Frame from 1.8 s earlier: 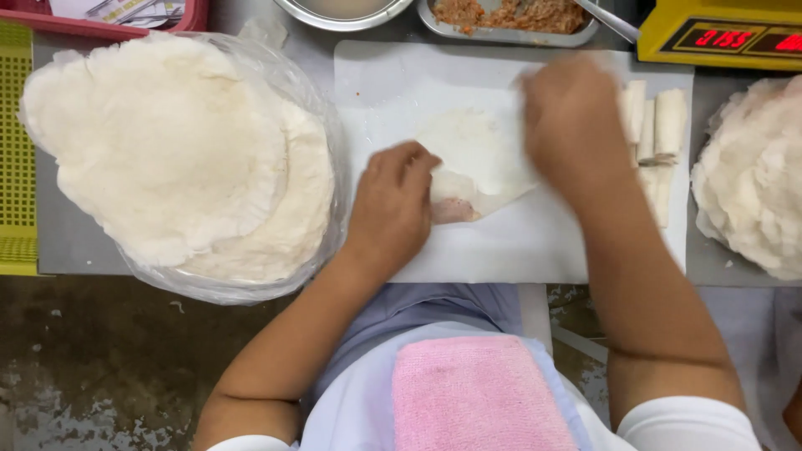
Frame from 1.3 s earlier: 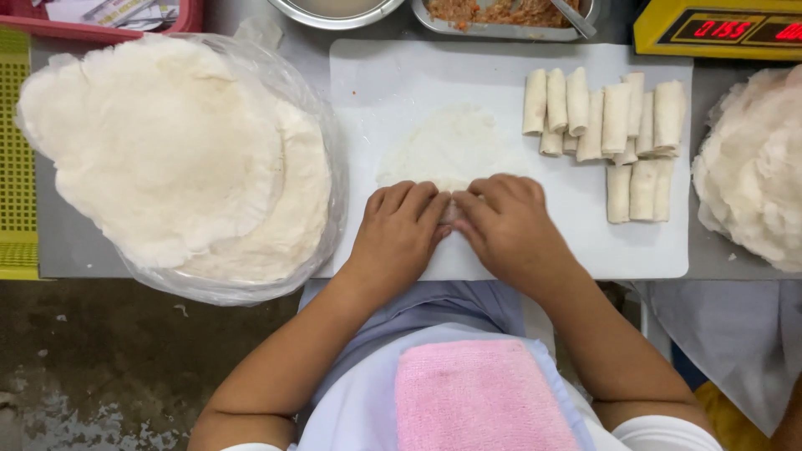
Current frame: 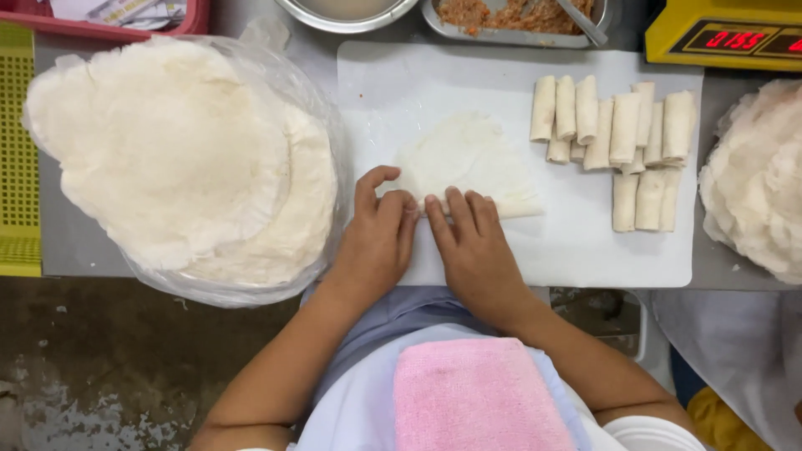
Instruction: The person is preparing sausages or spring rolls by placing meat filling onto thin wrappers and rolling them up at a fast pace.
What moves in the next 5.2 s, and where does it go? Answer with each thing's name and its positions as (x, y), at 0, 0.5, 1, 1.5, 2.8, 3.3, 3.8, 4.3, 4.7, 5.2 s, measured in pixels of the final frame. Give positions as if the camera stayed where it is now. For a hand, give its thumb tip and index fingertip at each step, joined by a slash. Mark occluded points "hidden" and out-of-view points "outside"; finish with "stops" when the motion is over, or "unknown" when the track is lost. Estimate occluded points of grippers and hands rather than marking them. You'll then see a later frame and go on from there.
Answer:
spring roll wrapper / roll: (466, 169) (477, 172) (464, 166) (466, 163) (450, 231) (452, 234) (452, 228) (453, 224) (455, 222) (457, 214)
left hand: (415, 214)/(406, 208) (450, 221)/(471, 206) (447, 222)/(466, 211) (457, 191)/(455, 186) (437, 266)/(445, 254) (444, 267)/(447, 259) (446, 257)/(442, 249) (443, 252)/(440, 241) (444, 234)/(441, 222) (444, 217)/(441, 216)
right hand: (450, 233)/(433, 204) (503, 229)/(486, 211) (474, 233)/(463, 220) (481, 190)/(486, 186) (496, 159)/(408, 169) (487, 200)/(423, 179) (479, 258)/(467, 250) (461, 255)/(461, 242) (468, 238)/(470, 228) (466, 214)/(471, 216)

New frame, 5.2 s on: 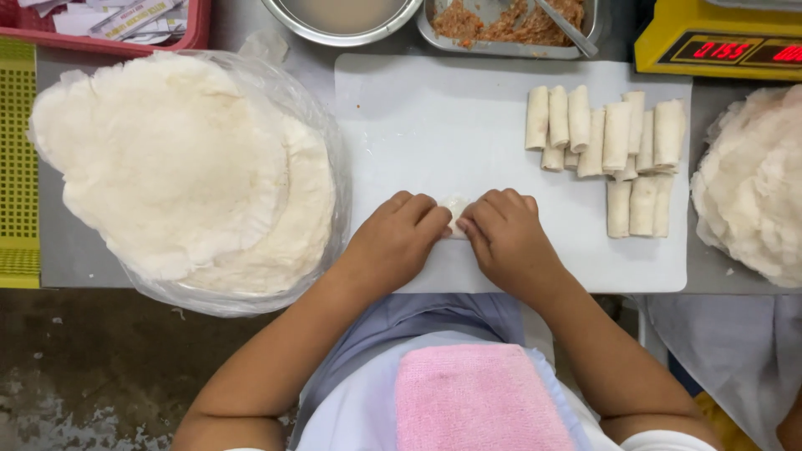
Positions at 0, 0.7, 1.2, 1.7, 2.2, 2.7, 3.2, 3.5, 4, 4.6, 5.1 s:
spring roll wrapper / roll: (454, 218) (455, 190) (578, 202) (654, 131) stops
spring roll wrapper / roll: hidden hidden hidden hidden hidden hidden hidden (338, 251) (372, 222) (400, 215) (463, 238)
small stack of wrappers: (160, 163) (160, 163) (160, 163) (168, 160) (258, 182) (332, 174) (355, 174) (360, 198) (383, 250) (386, 232) (320, 215)
left hand: (441, 222)/(438, 220) (442, 197)/(444, 181) (413, 269)/(417, 234) (132, 189)/(97, 186) (197, 209)/(130, 192) (282, 240)/(274, 213) (354, 257)/(288, 200) (321, 254)/(299, 201) (320, 272)/(306, 208) (307, 232)/(324, 204) (191, 215)/(185, 193)
right hand: (462, 218)/(468, 220) (466, 203)/(468, 187) (581, 232)/(593, 215) (523, 211)/(528, 187) (341, 260)/(323, 230) (319, 272)/(315, 237) (354, 233)/(345, 221) (371, 212)/(362, 197) (420, 195)/(410, 180) (457, 245)/(465, 188) (543, 182)/(515, 154)

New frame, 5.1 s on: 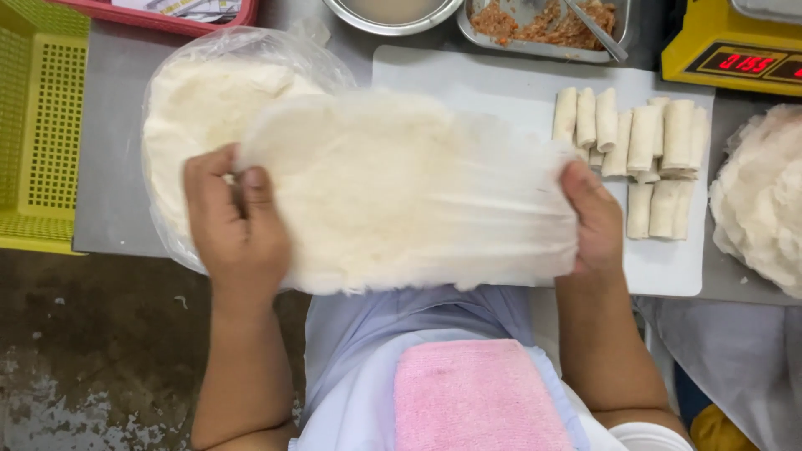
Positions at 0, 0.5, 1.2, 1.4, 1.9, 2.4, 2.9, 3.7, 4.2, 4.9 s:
spring roll wrapper / roll: (508, 207) (593, 203) (496, 173) (489, 169) (484, 169) (499, 176) (499, 176) (488, 177) (486, 179) (498, 169)
small stack of wrappers: (357, 190) (197, 124) (208, 129) stops
metal fork: (597, 30) (597, 30) (597, 30) (580, 16) outside (565, 11) (557, 23) (519, 236) (536, 237) hidden
portion of meat filling: hidden hidden hidden hidden hidden hidden (503, 30) (476, 222) (472, 228) (476, 197)
left hand: (249, 172)/(242, 152) (289, 189)/(205, 136) (467, 246)/(481, 240) (507, 274)/(522, 222) (506, 279)/(523, 228) (515, 212)/(506, 157) (448, 29)/(454, 33) (454, 253)/(460, 266) (453, 251)/(461, 257) (457, 176)/(465, 166)
right hand: (572, 172)/(546, 145) (592, 183)/(598, 139) (611, 120)/(600, 110) unknown

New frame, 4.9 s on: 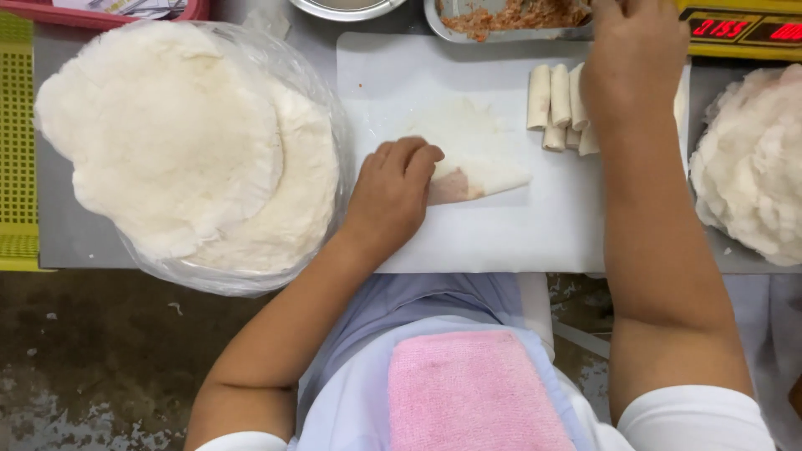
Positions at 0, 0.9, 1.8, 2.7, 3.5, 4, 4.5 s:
spring roll wrapper / roll: (466, 157) (454, 161) (460, 155) (453, 145) (451, 133) (445, 192) (445, 199)
left hand: (427, 166)/(435, 155) (426, 206)/(426, 198) (407, 185)/(401, 185) (441, 192)/(455, 180) (448, 165)/(451, 151) (437, 223)/(443, 205) (431, 223)/(440, 210)
right hand: (604, 5)/(599, 15) (485, 208)/(472, 197) (447, 200)/(423, 171) (467, 208)/(455, 195) (464, 154)/(469, 142) (468, 140)/(464, 93) (463, 14)/(453, 4)

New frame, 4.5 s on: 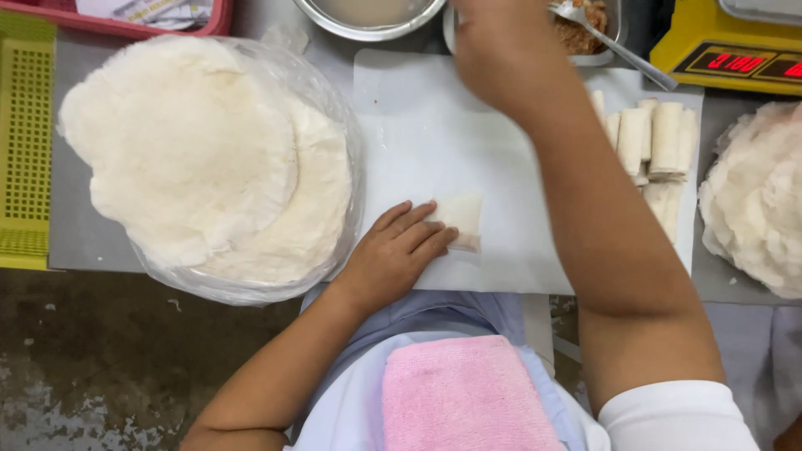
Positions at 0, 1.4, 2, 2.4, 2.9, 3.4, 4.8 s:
spring roll wrapper / roll: (459, 222) (460, 228) (461, 214) (463, 200) (462, 239) (621, 111) (616, 120)
small stack of wrappers: (179, 148) (179, 148) (179, 148) (179, 148) (179, 148) (179, 148) (515, 227)
left hand: (443, 244)/(453, 231) (451, 232)/(450, 226) (449, 199)/(442, 199) (456, 184)/(448, 185) (451, 224)/(452, 222) (256, 183)/(221, 153) (398, 191)/(371, 181)
right hand: (487, 43)/(478, 33) (465, 237)/(467, 232) (480, 209)/(484, 211) (480, 180)/(480, 180) (466, 254)/(467, 231) (599, 162)/(622, 154) (567, 310)/(571, 284)

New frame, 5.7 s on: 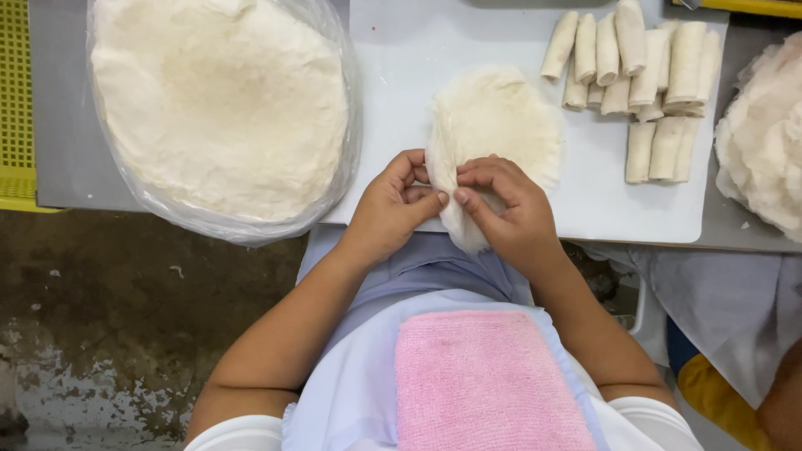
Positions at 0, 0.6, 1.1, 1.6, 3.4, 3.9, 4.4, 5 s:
thin round wrapper: hidden hidden (477, 159) (461, 156) (452, 114) (471, 122) (471, 122) (455, 125)
small stack of wrappers: (493, 144) (487, 134) (477, 150) (465, 199) (198, 71) stops
metal fork: outside outside outside outside outside outside outside (513, 140)
portion of meat filling: hidden hidden hidden hidden hidden hidden outside (450, 159)
left hand: (445, 199)/(442, 160) (446, 196)/(421, 135) (423, 199)/(405, 127) (397, 204)/(417, 168) (488, 234)/(497, 181) outside outside (421, 202)/(430, 188)
right hand: (457, 195)/(457, 184) (456, 214)/(460, 202) (490, 167)/(478, 167) (505, 134)/(499, 123) (556, 54)/(539, 31) outside outside (558, 163)/(543, 150)

